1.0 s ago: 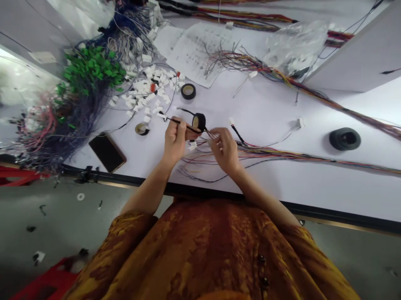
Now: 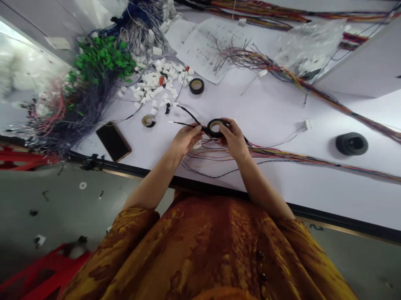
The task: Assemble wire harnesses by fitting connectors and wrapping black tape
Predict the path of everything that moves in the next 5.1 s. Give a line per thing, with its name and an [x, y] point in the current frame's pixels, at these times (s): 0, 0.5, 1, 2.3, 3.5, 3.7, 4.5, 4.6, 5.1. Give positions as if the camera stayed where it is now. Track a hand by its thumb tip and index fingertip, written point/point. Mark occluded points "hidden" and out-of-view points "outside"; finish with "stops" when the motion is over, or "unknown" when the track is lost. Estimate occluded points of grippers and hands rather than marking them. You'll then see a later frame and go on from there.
black tape roll: [217, 127] [203, 141] [206, 120] [227, 133] [230, 134] [239, 134] [249, 150] [232, 148] [237, 135]
multicolored wire harness with black taped branches: [249, 148] [250, 142] [251, 150] [267, 159] [271, 155] [274, 157] [277, 161] [270, 156] [280, 159]
left hand: [204, 125]/[202, 125] [194, 119]/[194, 126] [196, 131]/[199, 134] [225, 144]/[225, 144] [228, 146]/[228, 145] [224, 142]/[222, 142] [241, 130]/[234, 133] [240, 131]/[233, 133] [235, 151]/[230, 150]
right hand: [218, 123]/[220, 121] [206, 154]/[204, 142] [207, 114]/[212, 110] [227, 133]/[229, 127] [232, 133]/[234, 129] [243, 127]/[241, 124] [246, 152]/[247, 139] [234, 162]/[233, 150] [241, 132]/[241, 131]

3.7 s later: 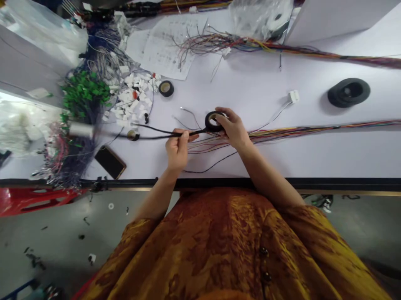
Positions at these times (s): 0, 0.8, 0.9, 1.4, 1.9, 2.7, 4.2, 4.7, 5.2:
black tape roll: [214, 122] [223, 134] [207, 138] [211, 123] [211, 130] [235, 128] [239, 131] [221, 142] [214, 133]
multicolored wire harness with black taped branches: [247, 134] [254, 137] [244, 134] [256, 134] [254, 131] [266, 135] [278, 140] [260, 141] [253, 144]
left hand: [192, 133]/[194, 134] [205, 117]/[203, 122] [203, 118]/[201, 122] [206, 139]/[205, 139] [212, 137]/[211, 135] [221, 129]/[216, 129] [225, 132]/[222, 134] [231, 124]/[227, 128] [224, 146]/[229, 143]
right hand: [214, 113]/[213, 111] [220, 137]/[219, 123] [212, 151]/[208, 138] [214, 119]/[214, 118] [216, 128]/[214, 127] [238, 128]/[234, 115] [244, 131]/[241, 120] [220, 151]/[224, 132] [215, 131]/[209, 131]

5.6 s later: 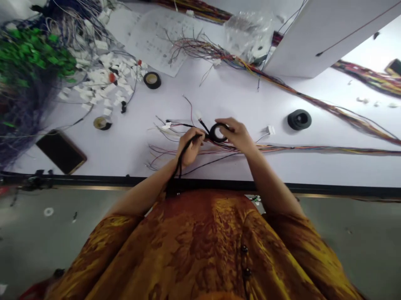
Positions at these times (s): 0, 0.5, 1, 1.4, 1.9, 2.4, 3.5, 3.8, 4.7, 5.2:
black tape roll: [219, 133] [217, 140] [232, 132] [245, 125] stops
multicolored wire harness with black taped branches: [235, 148] [242, 150] [237, 146] [231, 146] [225, 141] [221, 136] [215, 123] [215, 123] [208, 125] [204, 131]
left hand: [206, 136]/[205, 138] [208, 138]/[205, 138] [207, 135]/[203, 136] [203, 139]/[202, 138] [203, 134]/[205, 126] [204, 135]/[207, 127] [67, 89]/[72, 90] [39, 72]/[37, 73] [43, 52]/[41, 52] [120, 150]/[123, 134]
right hand: [220, 127]/[214, 119] [213, 144]/[211, 139] [203, 146]/[207, 149] [204, 138]/[205, 142] [209, 121]/[215, 130] [208, 116]/[215, 127] [199, 114]/[204, 111] [200, 114]/[204, 114] [200, 110]/[202, 110] unknown

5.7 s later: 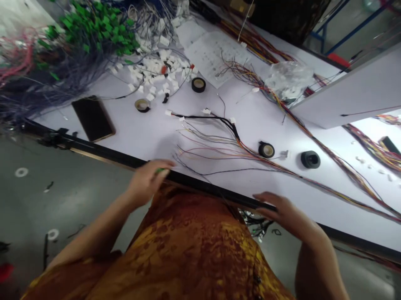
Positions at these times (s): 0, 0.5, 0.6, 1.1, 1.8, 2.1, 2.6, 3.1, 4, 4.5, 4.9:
multicolored wire harness with black taped branches: [242, 147] [245, 144] [244, 145] [245, 141] [250, 141] [247, 140] [242, 137] [237, 129] [234, 123] stops
small green connector: [189, 149] [178, 154] [192, 157] hidden hidden hidden hidden hidden [181, 108] [186, 109] [188, 111]
right hand: [257, 205]/[253, 201] [224, 138]/[222, 140] [213, 135]/[212, 137] [231, 131]/[233, 126] [243, 130]/[243, 128] [239, 133]/[239, 128] [229, 126]/[232, 121] [205, 107]/[206, 112] [190, 109]/[191, 112] [193, 112]/[194, 117] [194, 112]/[195, 117]

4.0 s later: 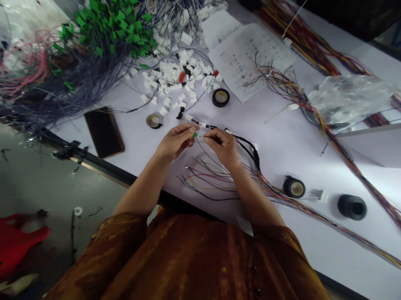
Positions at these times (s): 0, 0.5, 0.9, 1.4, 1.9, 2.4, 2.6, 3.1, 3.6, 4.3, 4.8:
small green connector: [195, 134] [201, 135] [203, 136] [204, 139] [208, 141] stops
left hand: [197, 128]/[198, 129] [202, 133]/[198, 135] [202, 134]/[199, 136] [204, 137]/[201, 138] [207, 140]/[204, 140] [208, 141]/[205, 142] [209, 141]/[205, 143] [208, 139]/[203, 141] [210, 142]/[207, 143] [207, 137]/[203, 139] [208, 139]/[204, 141]
right hand: [205, 138]/[206, 140] [208, 140]/[209, 145] [209, 139]/[210, 144] [209, 140]/[211, 146] [211, 141]/[212, 147] [210, 142]/[211, 147] [211, 143]/[212, 148] [213, 141]/[215, 147] [213, 143]/[219, 150] [212, 142]/[214, 146] [210, 145]/[213, 150]

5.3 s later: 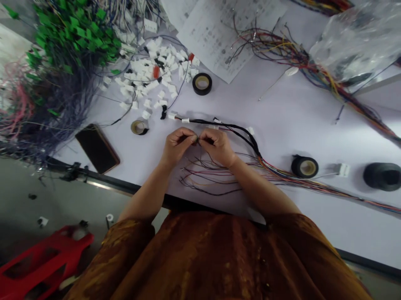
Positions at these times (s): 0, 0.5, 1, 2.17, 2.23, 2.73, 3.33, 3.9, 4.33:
black tape roll: [306, 167] [306, 167] [306, 167] [241, 153] [224, 150] [194, 161] [200, 164] [224, 152] [213, 163]
multicolored wire harness with black taped branches: [261, 159] [263, 161] [264, 166] [262, 183] [258, 180] [261, 181] [263, 182] [266, 178] [269, 187]
small green connector: [197, 138] [194, 137] [185, 143] [185, 147] [184, 148] hidden hidden [191, 150] [185, 156]
left hand: [197, 138]/[195, 138] [195, 134]/[195, 137] [191, 143]/[190, 140] [183, 144]/[187, 147] [183, 145]/[187, 146] [184, 142]/[188, 144] [186, 143]/[186, 147] [201, 157]/[200, 150] [209, 159]/[211, 160]
right hand: [200, 140]/[203, 145] [199, 139]/[201, 146] [194, 144]/[195, 145] [249, 145]/[249, 139] [230, 138]/[230, 137] [191, 175]/[193, 165] [205, 178]/[203, 164] [228, 153]/[228, 147] [218, 170]/[222, 155]

